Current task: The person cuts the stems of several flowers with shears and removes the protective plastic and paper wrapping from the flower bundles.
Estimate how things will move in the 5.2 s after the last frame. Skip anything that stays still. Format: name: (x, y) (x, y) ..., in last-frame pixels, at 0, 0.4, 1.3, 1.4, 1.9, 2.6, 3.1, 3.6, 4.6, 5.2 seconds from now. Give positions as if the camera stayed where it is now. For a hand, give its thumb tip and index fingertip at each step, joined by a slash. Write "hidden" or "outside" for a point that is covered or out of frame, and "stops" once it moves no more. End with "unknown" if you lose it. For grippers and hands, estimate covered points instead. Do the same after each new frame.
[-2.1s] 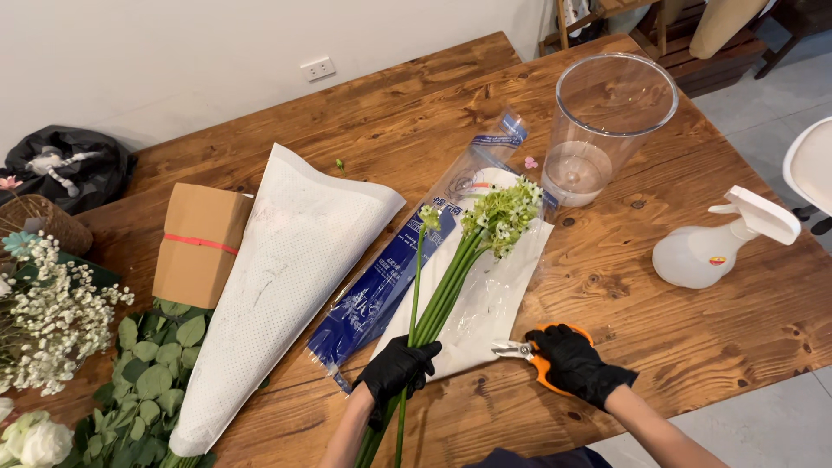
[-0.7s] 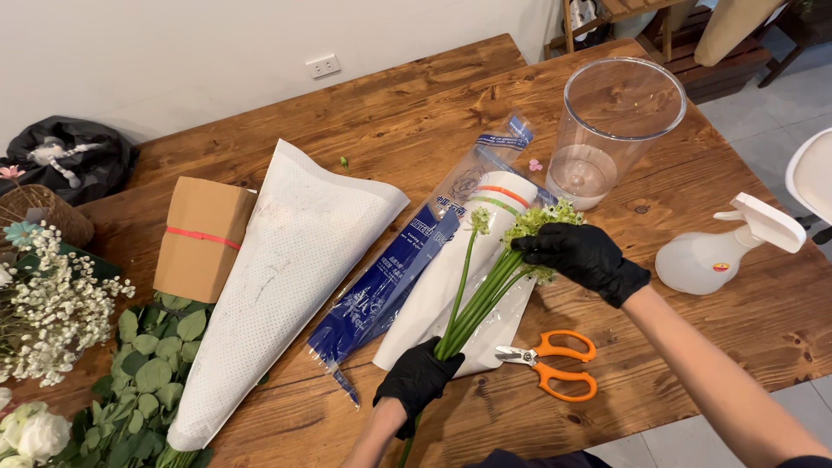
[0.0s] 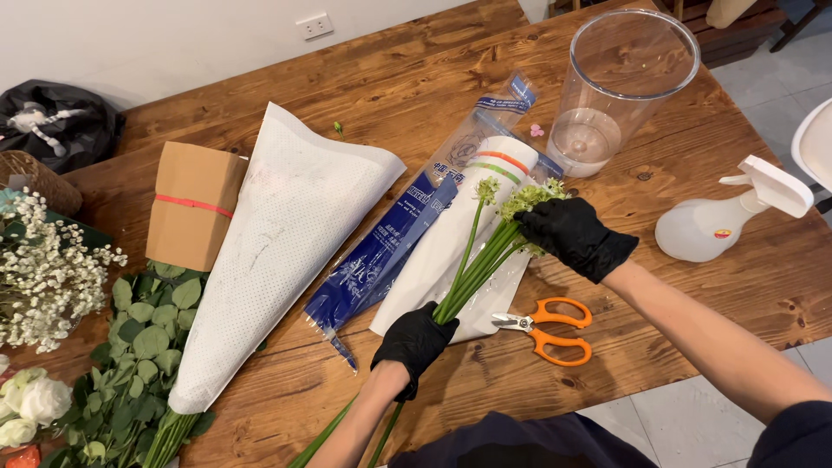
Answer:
bunch of long-stemmed green and white flowers: (471, 279) (471, 285) (467, 297) (468, 296) (470, 300) (473, 284) (473, 268) (480, 260) (465, 254) (448, 253)
clear plastic flower wrap: hidden hidden hidden hidden (500, 252) (509, 253) (522, 249) (554, 228) (534, 227) (543, 218)
left hand: (460, 323)/(444, 317) (461, 323)/(448, 332) (453, 346)/(443, 353) (455, 346)/(444, 355) (456, 345)/(450, 350) (463, 326)/(449, 324) (460, 318)/(449, 315) (463, 319)/(451, 322) (461, 308)/(445, 327) (447, 303)/(440, 309)
right hand: (524, 232)/(529, 227) (524, 221)/(529, 217) (546, 226)/(527, 225) (547, 226)/(526, 226) (530, 231)/(540, 225) (536, 196)/(539, 206) (531, 207)/(521, 216) (544, 199)/(557, 214) (523, 196)/(525, 205) (548, 189)/(543, 200)

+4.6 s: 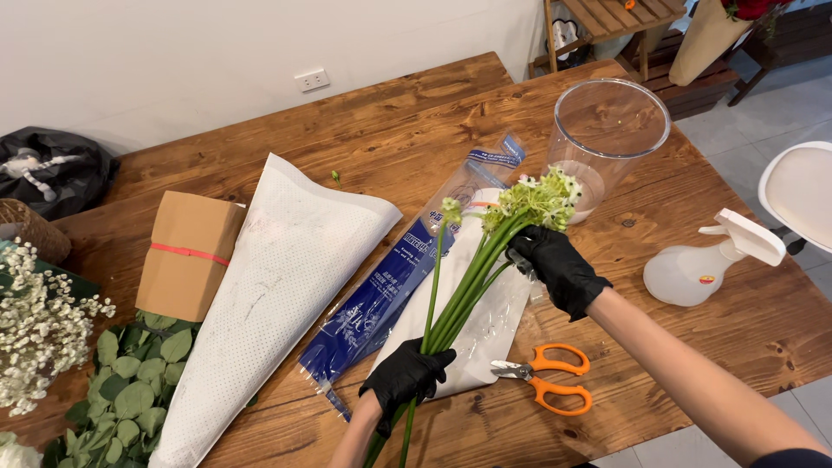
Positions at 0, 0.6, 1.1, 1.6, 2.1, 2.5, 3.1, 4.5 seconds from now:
bunch of long-stemmed green and white flowers: (462, 302) (444, 300) (413, 295) (429, 303) (430, 304) (434, 306) (442, 308) (404, 293)
clear plastic flower wrap: (526, 274) (535, 265) (498, 291) stops
left hand: (459, 357)/(444, 377) (444, 351)/(437, 357) (418, 344)/(406, 370) (431, 359)/(419, 377) (430, 354)/(420, 367) (434, 364)/(424, 365) (436, 366)/(429, 367) (413, 356)/(400, 375)
right hand: (515, 244)/(517, 253) (539, 238)/(534, 248) (502, 276)/(494, 275) (476, 296)/(482, 300) (479, 293)/(481, 290) (484, 276)/(485, 270) (485, 241)/(496, 249) (495, 296)/(489, 274)

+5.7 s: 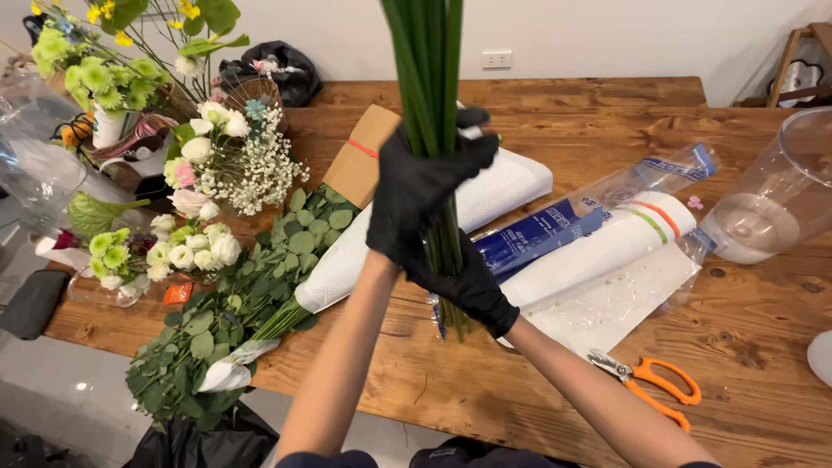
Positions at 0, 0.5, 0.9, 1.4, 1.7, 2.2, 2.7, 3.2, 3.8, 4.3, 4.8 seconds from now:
bunch of long-stemmed green and white flowers: (429, 117) (362, 112) (364, 141) (368, 196) (387, 226) (380, 233) (376, 233) (377, 234) (377, 232) (363, 238) (375, 229)
orange-handled shears: (646, 385) (646, 385) (637, 385) (654, 390) (661, 370) (647, 350) (630, 345) (614, 344) (605, 341) (612, 351) (614, 345)
left hand: (495, 145)/(483, 125) (442, 173)/(433, 174) (422, 132)/(403, 139) (403, 182)/(418, 184) (414, 204)/(424, 211) (405, 217)/(416, 218) (397, 215)/(409, 216) (402, 219)/(412, 219) (402, 221)/(413, 219) (387, 223)/(399, 224) (402, 218)/(414, 220)
right hand: (417, 277)/(431, 239) (550, 331)/(554, 308) (637, 409)/(637, 368) (637, 394)/(639, 369) (650, 368)/(623, 353) (633, 336)/(612, 332) (616, 336)/(600, 338) (600, 330)/(589, 337) (581, 322)/(574, 335) (593, 334)/(584, 344) (593, 327)/(591, 337)

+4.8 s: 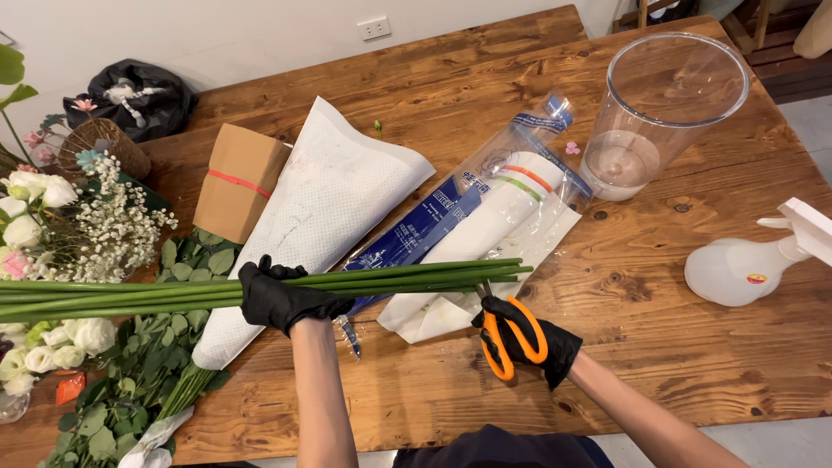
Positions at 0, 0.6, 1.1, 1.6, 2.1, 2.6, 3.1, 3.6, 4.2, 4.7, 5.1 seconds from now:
orange-handled shears: (504, 330) (503, 336) (504, 329) (501, 333) (514, 339) (509, 338) (509, 337) (512, 337) (513, 336) (522, 333) (519, 340)
left hand: (245, 272)/(263, 267) (258, 275)/(265, 279) (250, 274)/(269, 267) (264, 272)/(282, 267) (238, 272)/(260, 276) (270, 269)/(289, 288) (272, 266)/(287, 281) (238, 275)/(258, 294) (254, 281)/(274, 297) (244, 275)/(261, 291) (258, 279)/(274, 297)
right hand: (487, 314)/(489, 323) (487, 325)/(488, 340) (486, 314)/(476, 328) (479, 327)/(472, 336) (500, 330)/(495, 337) (490, 329)/(489, 333) (492, 337)/(493, 336) (498, 322)/(499, 329) (491, 319)/(494, 334) (501, 327)/(491, 340) (502, 321)/(488, 330)

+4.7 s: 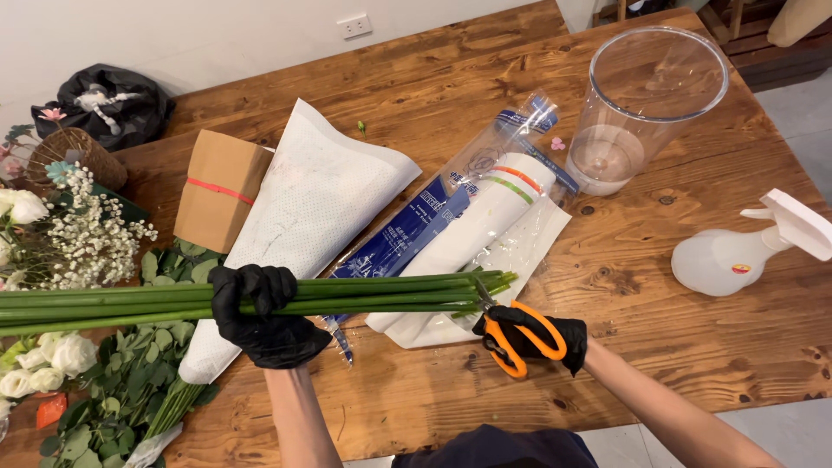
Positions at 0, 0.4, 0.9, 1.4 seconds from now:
bunch of long-stemmed green and white flowers: (198, 302) (203, 297) (201, 284) (175, 270)
left hand: (223, 286)/(241, 301) (237, 289)/(255, 306) (236, 281)/(244, 293) (207, 241)/(221, 243)
right hand: (490, 325)/(480, 338) (491, 318)/(478, 328) (515, 323)/(499, 331) (511, 326)/(494, 334)

